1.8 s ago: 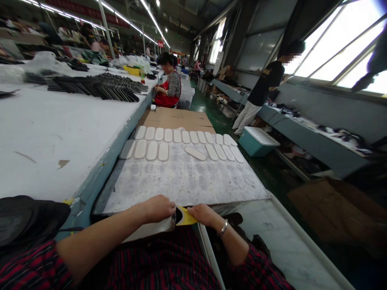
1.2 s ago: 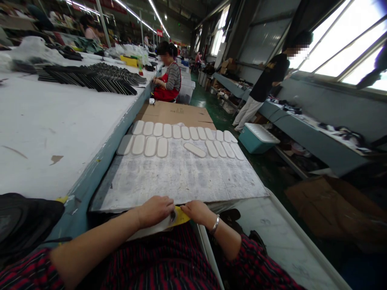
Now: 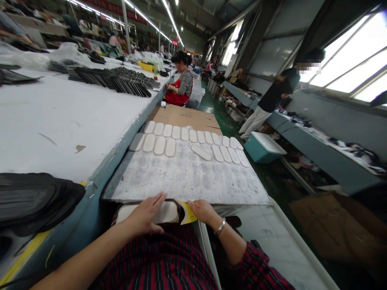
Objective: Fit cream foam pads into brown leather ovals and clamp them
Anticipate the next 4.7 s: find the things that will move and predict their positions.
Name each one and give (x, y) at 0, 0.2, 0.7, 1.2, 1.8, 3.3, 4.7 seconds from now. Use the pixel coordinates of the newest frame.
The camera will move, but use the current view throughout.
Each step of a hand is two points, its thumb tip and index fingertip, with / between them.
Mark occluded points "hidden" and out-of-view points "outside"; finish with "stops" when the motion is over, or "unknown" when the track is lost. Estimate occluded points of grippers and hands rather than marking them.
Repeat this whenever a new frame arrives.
yellow forked plastic tool: (189, 213) (184, 219) (182, 214) (180, 208) (182, 209) (132, 197) (101, 267)
brown leather bag with cream padded base: (148, 215) (147, 218) (146, 216) (145, 215) (145, 215) (148, 219) (142, 220)
left hand: (160, 232)/(167, 198) (162, 241)/(169, 197) (172, 233)/(173, 193) (171, 224)/(171, 191) (167, 226)/(169, 195) (108, 211)/(124, 209) (89, 209)/(123, 201)
right hand: (188, 202)/(193, 213) (188, 206)/(191, 214) (186, 204)/(188, 213) (182, 198)/(185, 204) (185, 203)/(189, 210) (111, 204)/(126, 201) (101, 243)/(105, 255)

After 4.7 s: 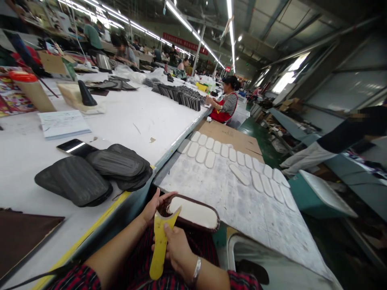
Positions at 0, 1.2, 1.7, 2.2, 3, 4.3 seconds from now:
yellow forked plastic tool: (161, 238) (159, 239) (222, 222) (228, 217) (236, 211) (236, 211)
left hand: (161, 188)/(179, 192) (192, 199)/(185, 201) (171, 199)/(174, 192) (172, 199)/(174, 195) (169, 197)/(173, 193) (159, 188)/(159, 179)
right hand: (165, 219)/(162, 230) (175, 220)/(167, 227) (235, 213)/(227, 216) unknown

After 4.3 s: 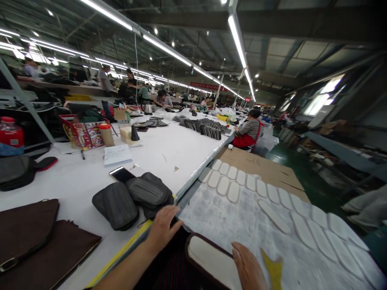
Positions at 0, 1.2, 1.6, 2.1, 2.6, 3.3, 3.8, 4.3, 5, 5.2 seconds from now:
brown leather oval: (148, 190) (182, 214) (216, 275) (215, 273) (215, 274) (205, 270) (201, 267) (207, 271) (215, 273) (215, 272)
left hand: (179, 222)/(180, 211) (171, 201)/(170, 193) (193, 248)/(192, 252) (193, 240)/(187, 250) (192, 238)/(185, 248) unknown
right hand: (233, 253)/(229, 246) (216, 207)/(202, 205) outside/(239, 273) (244, 273)/outside (244, 270)/(247, 288) (250, 271)/(253, 289) (251, 274)/(252, 289) (249, 273)/outside (246, 272)/outside (246, 273)/outside

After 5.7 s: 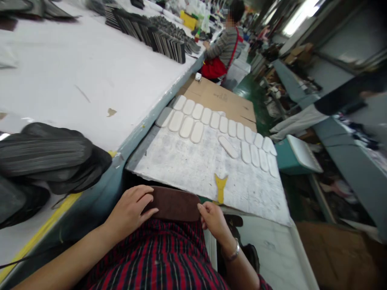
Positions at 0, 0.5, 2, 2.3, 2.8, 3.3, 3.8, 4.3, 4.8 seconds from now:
left hand: (156, 207)/(153, 202) (181, 220)/(187, 219) (190, 223)/(199, 219) (177, 229)/(190, 226) (146, 209)/(144, 191) (141, 208)/(143, 192) (136, 199)/(146, 189) (144, 201)/(148, 188) (146, 197)/(148, 185)
right hand: (200, 205)/(202, 215) (203, 206)/(203, 214) (202, 207)/(207, 214) (199, 216)/(206, 210) (197, 212)/(204, 197) (150, 207)/(149, 187) (142, 219)/(144, 192) (164, 215)/(167, 194) (153, 216)/(159, 188)

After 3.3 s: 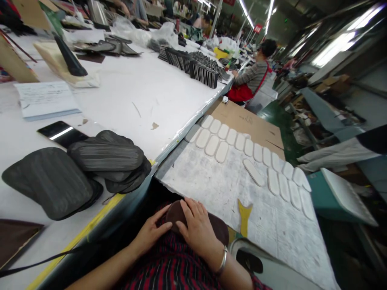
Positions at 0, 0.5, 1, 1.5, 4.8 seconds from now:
left hand: (171, 222)/(173, 205) (169, 211)/(175, 202) (175, 215)/(177, 201) (177, 211)/(178, 198) (34, 210)/(26, 185)
right hand: (181, 223)/(182, 202) (172, 235)/(176, 205) (193, 236)/(197, 213) (182, 234)/(190, 205) unknown

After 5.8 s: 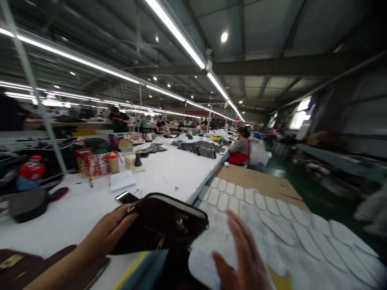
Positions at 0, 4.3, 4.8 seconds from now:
brown leather bag with open base and brass clasp: (162, 225) (206, 260) (210, 263)
right hand: (211, 256)/(219, 223) (235, 256)/(234, 265) (237, 270)/(233, 281)

